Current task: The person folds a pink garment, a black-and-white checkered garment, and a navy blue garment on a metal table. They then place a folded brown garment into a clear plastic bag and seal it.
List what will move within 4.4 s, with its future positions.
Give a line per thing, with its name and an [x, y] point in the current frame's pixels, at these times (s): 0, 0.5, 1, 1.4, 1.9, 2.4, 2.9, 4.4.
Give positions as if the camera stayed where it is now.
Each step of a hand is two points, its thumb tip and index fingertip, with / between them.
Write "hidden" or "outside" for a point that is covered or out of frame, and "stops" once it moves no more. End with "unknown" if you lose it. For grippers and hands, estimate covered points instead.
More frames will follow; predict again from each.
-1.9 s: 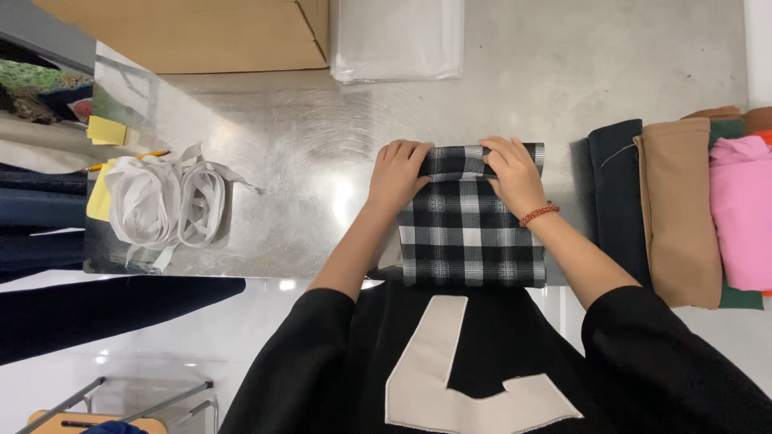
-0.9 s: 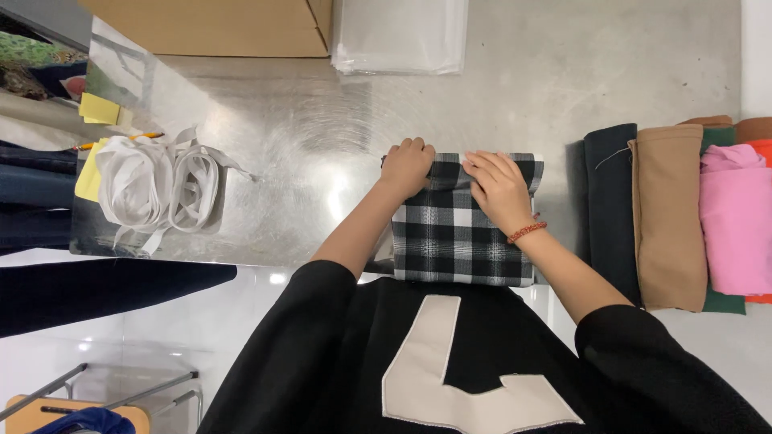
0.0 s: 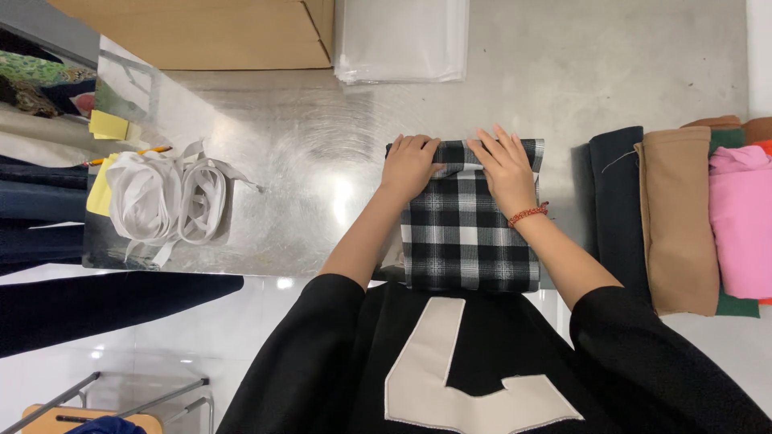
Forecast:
black-and-white checkered garment: [468, 215] [473, 224] [467, 216] [472, 225] [463, 196] [462, 211] [453, 199] [590, 186]
left hand: [439, 168]/[438, 141] [437, 189]/[445, 181] [432, 165]/[434, 155] [440, 202]/[442, 188] [420, 155]/[439, 135] [429, 210]/[438, 195] [446, 192]/[442, 159] [452, 209]/[456, 187]
right hand: [484, 162]/[469, 139] [477, 190]/[476, 162] [477, 175]/[471, 153] [473, 192]/[474, 151] [478, 170]/[469, 143] [475, 194]/[479, 158] [472, 204]/[467, 183] [580, 236]/[597, 204]

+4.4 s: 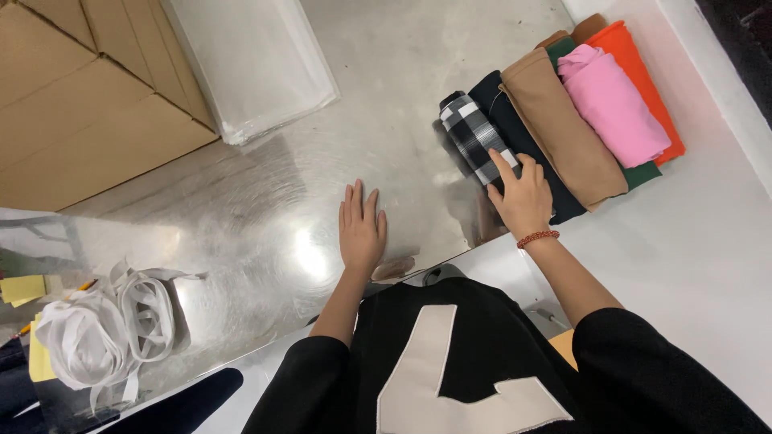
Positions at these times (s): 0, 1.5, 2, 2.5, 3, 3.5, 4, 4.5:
black-and-white checkered garment: [478, 139] [210, 275] [167, 307] stops
navy blue pants with white stripes: [187, 407] [187, 407] [187, 407] [187, 407] [187, 407] [187, 407] outside outside
left hand: [382, 213]/[375, 192] [234, 328]/[204, 339] [204, 348]/[148, 385] outside outside outside outside outside
right hand: [495, 183]/[491, 151] [274, 277]/[249, 255] [275, 273]/[260, 258] [199, 359]/[165, 351] outside outside outside outside

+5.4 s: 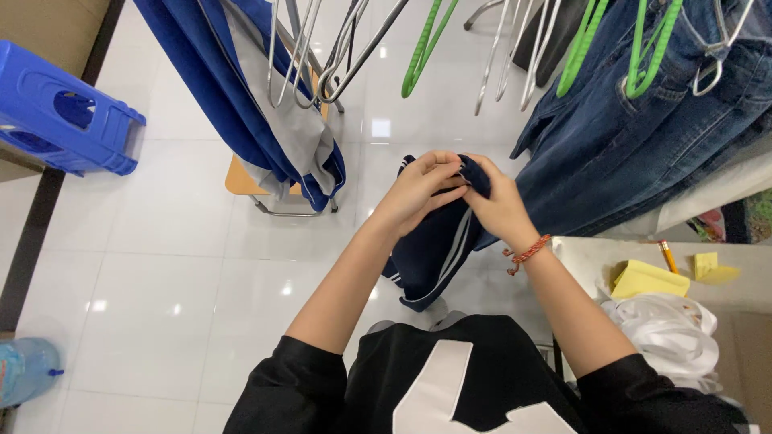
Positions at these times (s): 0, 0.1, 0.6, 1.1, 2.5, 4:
navy blue pants with white stripes: [434, 241] [441, 240] [476, 319] outside outside outside
left hand: [458, 165]/[462, 161] [425, 194]/[444, 161] [424, 293]/[425, 278] outside/[544, 432] outside outside
right hand: [464, 191]/[457, 154] [474, 196]/[468, 170] [553, 381]/[596, 333] outside outside outside

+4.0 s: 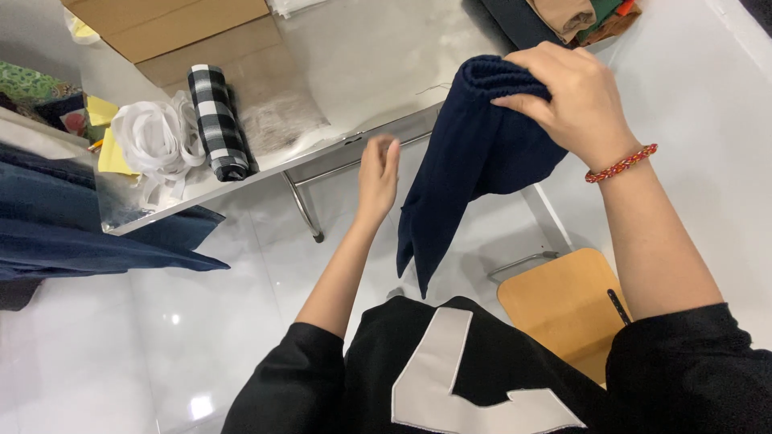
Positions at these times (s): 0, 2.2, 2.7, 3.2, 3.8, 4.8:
navy blue pants with white stripes: [476, 151] [485, 121] [419, 72] outside [412, 15] [417, 10]
left hand: [394, 144]/[397, 144] [372, 170]/[366, 167] [318, 122]/[328, 126] [352, 40]/[339, 36] [374, 37]/[364, 34] [395, 41]/[394, 11]

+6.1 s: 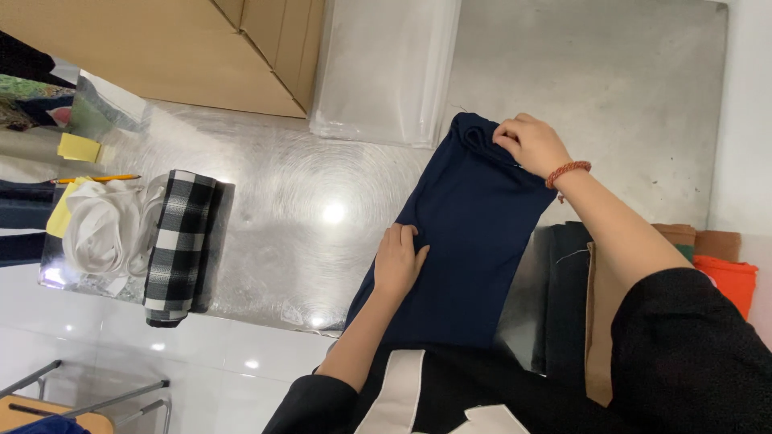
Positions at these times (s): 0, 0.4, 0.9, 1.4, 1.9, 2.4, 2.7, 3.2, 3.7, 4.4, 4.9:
navy blue pants with white stripes: [458, 241] [454, 239] [452, 252] [458, 259] [457, 259] [450, 275] [444, 277] [432, 282] [428, 308] [423, 310] [436, 264]
left hand: [425, 247]/[413, 236] [449, 263]/[417, 226] [447, 274]/[444, 217] [447, 226]/[440, 180] [442, 218]/[431, 178] [436, 195]/[408, 196] [425, 222]/[417, 212] [403, 242]/[395, 234] [393, 264]/[380, 262] [374, 290]/[362, 284] [397, 201]/[387, 197]
right hand: [494, 141]/[498, 139] [483, 152]/[503, 130] [480, 183]/[468, 165] [477, 207]/[463, 188] [497, 220]/[501, 186] [487, 262]/[463, 241] [485, 255]/[497, 216] [490, 269]/[491, 239] [487, 309]/[468, 278] [459, 310]/[471, 267] [487, 226]/[499, 202]

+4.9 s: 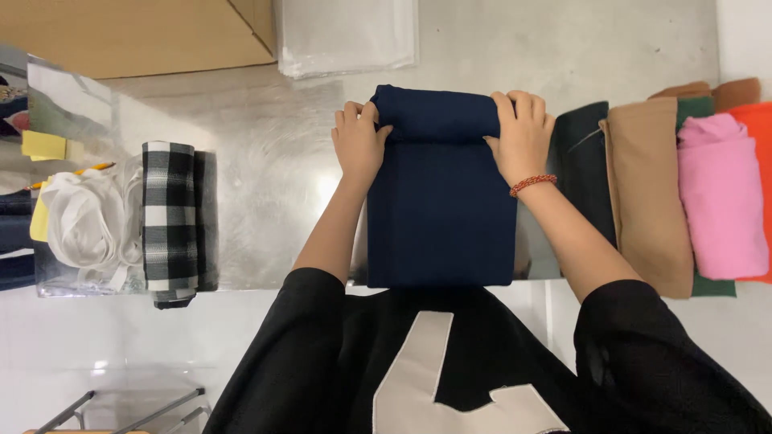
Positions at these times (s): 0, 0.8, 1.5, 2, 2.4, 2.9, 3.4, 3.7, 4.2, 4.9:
navy blue pants with white stripes: [442, 187] [440, 187] [439, 208] [439, 211] [430, 195] [432, 209] [431, 204] [424, 199] [430, 209] [421, 224]
left hand: [387, 132]/[375, 127] [387, 132]/[392, 94] [408, 172]/[394, 143] [398, 183]/[407, 146] [389, 112]/[399, 104] [386, 185]/[404, 156] [391, 159]/[403, 146] [390, 127]/[398, 110] [388, 163]/[400, 140] [389, 191]/[397, 154]
right hand: [487, 133]/[495, 101] [490, 136]/[473, 97] [489, 178]/[467, 142] [466, 182]/[468, 136] [458, 142]/[462, 110] [455, 176]/[462, 144] [447, 166]/[445, 123] [440, 136]/[436, 114] [438, 178]/[446, 124] [434, 198]/[433, 166]

